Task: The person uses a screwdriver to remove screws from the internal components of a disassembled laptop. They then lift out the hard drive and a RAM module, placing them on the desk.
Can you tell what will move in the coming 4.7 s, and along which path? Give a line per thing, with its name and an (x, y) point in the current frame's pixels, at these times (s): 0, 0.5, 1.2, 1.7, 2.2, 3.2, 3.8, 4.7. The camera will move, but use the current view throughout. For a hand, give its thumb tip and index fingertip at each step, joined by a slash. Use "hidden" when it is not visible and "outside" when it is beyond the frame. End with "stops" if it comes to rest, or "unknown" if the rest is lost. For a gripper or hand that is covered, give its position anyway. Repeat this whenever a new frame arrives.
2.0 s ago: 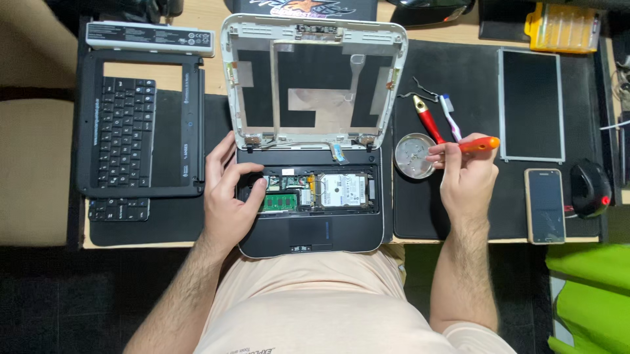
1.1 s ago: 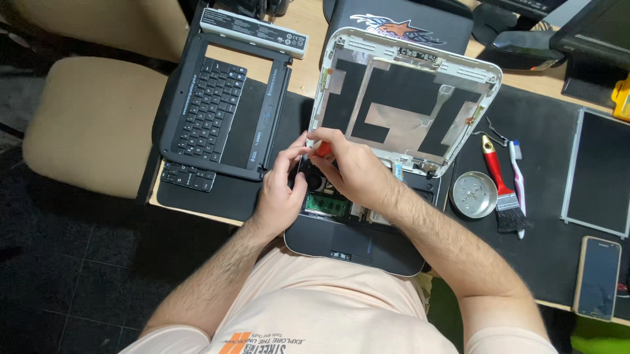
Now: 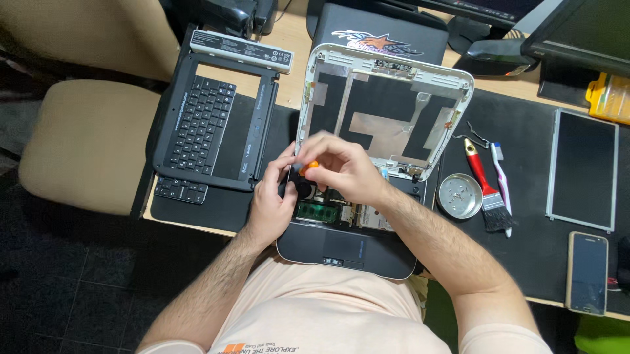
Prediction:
red and orange screwdriver: (309, 168) (307, 163) (309, 166) (310, 162) (311, 159) (310, 162) (308, 163) (345, 166)
right hand: (304, 171)/(304, 161) (315, 157)/(296, 154) (313, 162)/(295, 152) (309, 165)/(300, 158) (313, 158)/(298, 150) (313, 162)/(293, 150) (309, 166)/(295, 148) (348, 161)/(345, 152)

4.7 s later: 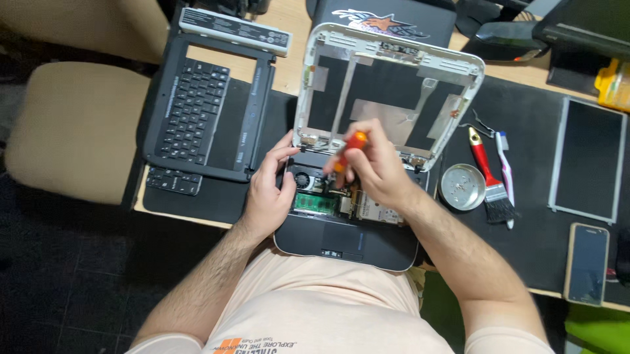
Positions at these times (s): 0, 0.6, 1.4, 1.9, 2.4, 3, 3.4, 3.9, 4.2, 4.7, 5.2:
red and orange screwdriver: (345, 156) (490, 165) (447, 180) (445, 182) (441, 186) (444, 188) (443, 187) (444, 184) (443, 185) (442, 183) (438, 180)
right hand: (348, 152)/(345, 142) (469, 175)/(471, 168) (427, 188)/(440, 177) (424, 188)/(437, 178) (421, 191)/(430, 182) (448, 192)/(443, 186) (455, 186)/(446, 181) (448, 189)/(435, 182) (446, 187)/(433, 178) (462, 182)/(436, 172) (453, 176)/(432, 174)

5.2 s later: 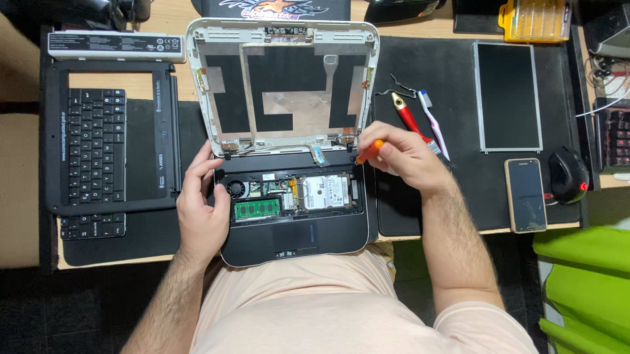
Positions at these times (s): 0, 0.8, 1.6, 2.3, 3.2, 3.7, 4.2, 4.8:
red and orange screwdriver: (368, 152) (365, 148) (422, 126) (395, 129) (303, 200) (299, 208) (292, 219) (291, 211)
right hand: (380, 145)/(362, 148) (375, 143)/(353, 123) (404, 143)/(408, 130) (378, 136)/(403, 106) (296, 209)/(290, 187) (290, 224)/(277, 212) (290, 219)/(269, 228) (292, 212)/(279, 218)

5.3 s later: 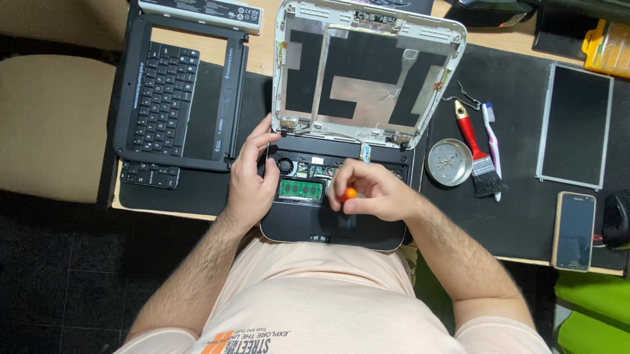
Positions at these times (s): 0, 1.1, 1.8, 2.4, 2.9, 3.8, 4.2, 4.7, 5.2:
red and orange screwdriver: (346, 195) (334, 191) (341, 197) (341, 194) (337, 185) (458, 151) (487, 157) (425, 196) (422, 198)
left hand: (268, 161)/(278, 138) (269, 161)/(279, 137) (279, 157)/(276, 145) (282, 157)/(276, 170) stops
right hand: (337, 210)/(333, 197) (338, 192)/(319, 189) (341, 201)/(323, 192) (347, 186)/(323, 188) (330, 197)/(320, 183) (450, 155)/(449, 140) (473, 154)/(476, 153) (406, 197)/(423, 180) (400, 196)/(422, 191)

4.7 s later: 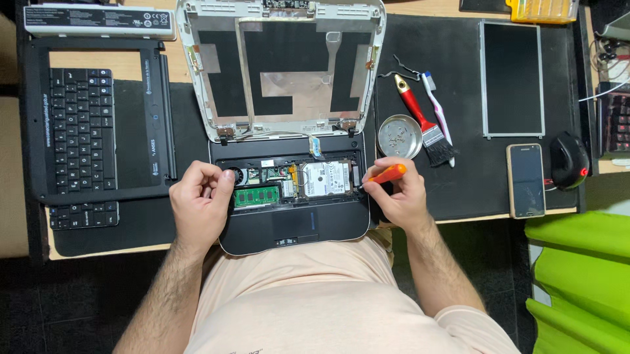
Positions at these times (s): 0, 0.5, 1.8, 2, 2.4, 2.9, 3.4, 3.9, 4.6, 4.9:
right hand: (364, 182)/(377, 162) (357, 182)/(376, 174) (375, 189)/(384, 178) (369, 190)/(375, 180) (391, 184)/(383, 180) (396, 185)/(382, 177) (398, 184)/(373, 177) (391, 194)/(379, 177) (393, 185)/(377, 178) (360, 193)/(364, 186)

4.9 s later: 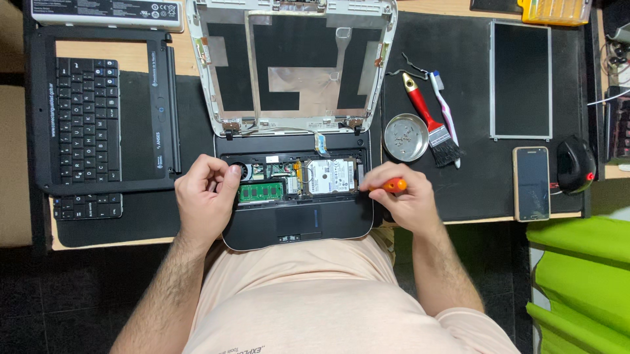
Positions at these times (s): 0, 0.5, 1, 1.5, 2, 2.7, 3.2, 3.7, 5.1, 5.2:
red and orange screwdriver: (387, 186) (389, 185) (394, 191) (394, 189) (432, 156) (389, 154) (385, 152) (380, 153) (384, 153) (380, 150)
right hand: (365, 192)/(369, 185) (375, 187)/(381, 171) (377, 195)/(388, 186) (376, 191)/(392, 185) (416, 155)/(419, 154) (375, 155)/(391, 141) (372, 154)/(387, 143) (371, 157)/(397, 130) (397, 156)/(392, 142) (403, 141)/(384, 141)

